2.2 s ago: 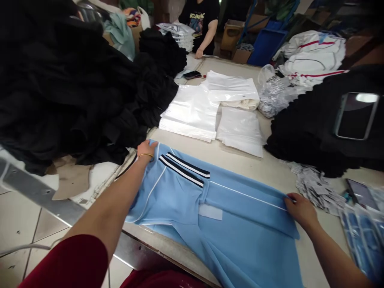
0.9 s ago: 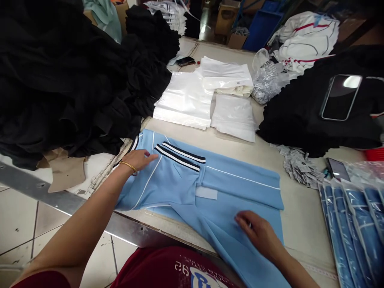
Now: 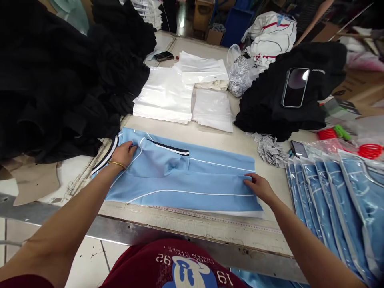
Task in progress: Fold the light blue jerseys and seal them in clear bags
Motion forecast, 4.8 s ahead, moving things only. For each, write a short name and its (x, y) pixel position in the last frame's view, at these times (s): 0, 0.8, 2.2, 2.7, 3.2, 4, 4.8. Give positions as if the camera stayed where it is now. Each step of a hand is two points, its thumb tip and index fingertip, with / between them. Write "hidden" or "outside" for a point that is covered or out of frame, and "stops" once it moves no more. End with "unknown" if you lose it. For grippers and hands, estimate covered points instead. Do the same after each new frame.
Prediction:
light blue jersey: (179, 178) (176, 177) (185, 165) (181, 172) (180, 173) stops
left hand: (136, 146)/(134, 148) (122, 170)/(120, 169) (101, 169)/(95, 174) (119, 154)/(133, 160) (135, 148)/(130, 143) (177, 182)/(176, 164) (240, 238)/(244, 211)
right hand: (245, 179)/(244, 176) (171, 143)/(175, 139) (188, 149)/(192, 146) (170, 182)/(159, 181) (179, 166)/(174, 163) (252, 192)/(255, 186) (247, 181)/(252, 180)

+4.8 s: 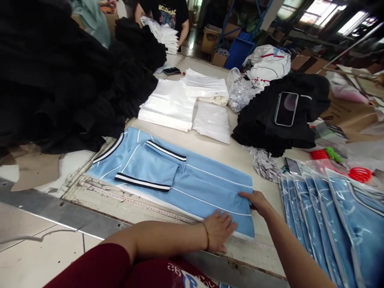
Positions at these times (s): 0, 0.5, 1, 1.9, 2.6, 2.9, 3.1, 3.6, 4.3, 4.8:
light blue jersey: (174, 178) (160, 168) (153, 170) (166, 189) (168, 189) (170, 190) (169, 189) (165, 204) (165, 194) (188, 167)
left hand: (230, 249)/(236, 221) (172, 183)/(179, 179) (135, 172)/(136, 173) (143, 160)/(141, 166) (146, 162)/(142, 166) (171, 195)/(171, 174) (175, 215)/(178, 190) (168, 182)/(169, 165) (153, 154)/(147, 156) (145, 164)/(149, 162)

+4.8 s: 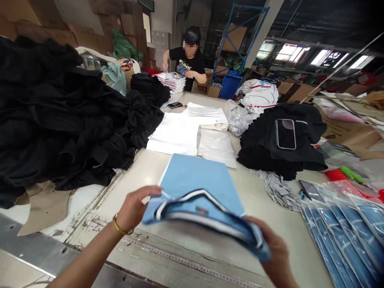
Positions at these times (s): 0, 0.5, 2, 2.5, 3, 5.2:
light blue jersey: (199, 200) (186, 230) hidden hidden (204, 217) hidden
clear plastic bag: (174, 134) (174, 134) (174, 135) (181, 158) (194, 187) hidden
left hand: (156, 200)/(160, 196) (164, 208)/(158, 207) (173, 156)/(173, 151) (188, 172)/(186, 175) (185, 206)/(189, 210) unknown
right hand: (243, 231)/(242, 223) (217, 220)/(217, 216) unknown

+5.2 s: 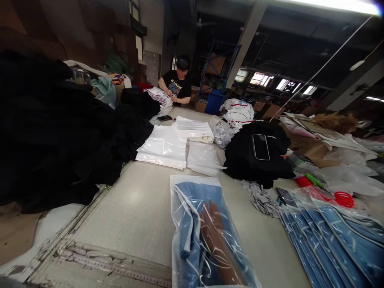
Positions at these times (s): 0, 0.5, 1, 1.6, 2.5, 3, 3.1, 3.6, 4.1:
light blue jersey: hidden (198, 235) (194, 234) (191, 235) (191, 221) (194, 222) (201, 235) (200, 237) (201, 240)
clear plastic bag: hidden hidden (196, 240) (191, 242) (191, 227) (195, 228) (201, 240) stops

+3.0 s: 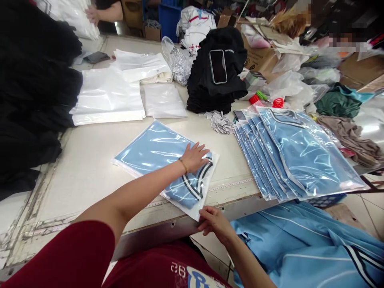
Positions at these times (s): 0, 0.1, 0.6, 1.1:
light blue jersey: (165, 160) (173, 167) stops
clear plastic bag: (167, 164) (175, 170) stops
left hand: (209, 161)/(210, 152) (200, 170)/(200, 157) (210, 199)/(211, 181) (158, 153)/(149, 143)
right hand: (200, 210)/(203, 216) (210, 206)/(214, 213) (211, 199)/(213, 203) (217, 191)/(218, 189)

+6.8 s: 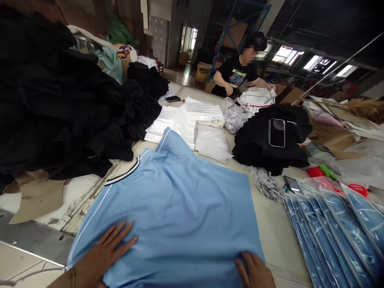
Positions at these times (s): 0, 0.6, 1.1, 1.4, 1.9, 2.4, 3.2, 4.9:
light blue jersey: (174, 216) (184, 204) stops
white tissue paper sheet: (212, 142) (212, 142) (212, 142) (212, 142) (214, 145) (173, 180) (172, 181) (164, 186)
left hand: outside/(136, 237) (158, 206)/(157, 192) (166, 167)/(161, 156) (181, 159)/(177, 150) (194, 160)/(191, 157) (154, 164)/(154, 158) (171, 191)/(173, 180) (165, 191)/(167, 184)
right hand: (235, 256)/(235, 247) (234, 217)/(235, 206) (228, 188)/(232, 185) (217, 160)/(216, 155) (207, 161)/(207, 163) (183, 198)/(182, 187) (270, 195)/(268, 195) (190, 170)/(183, 180)

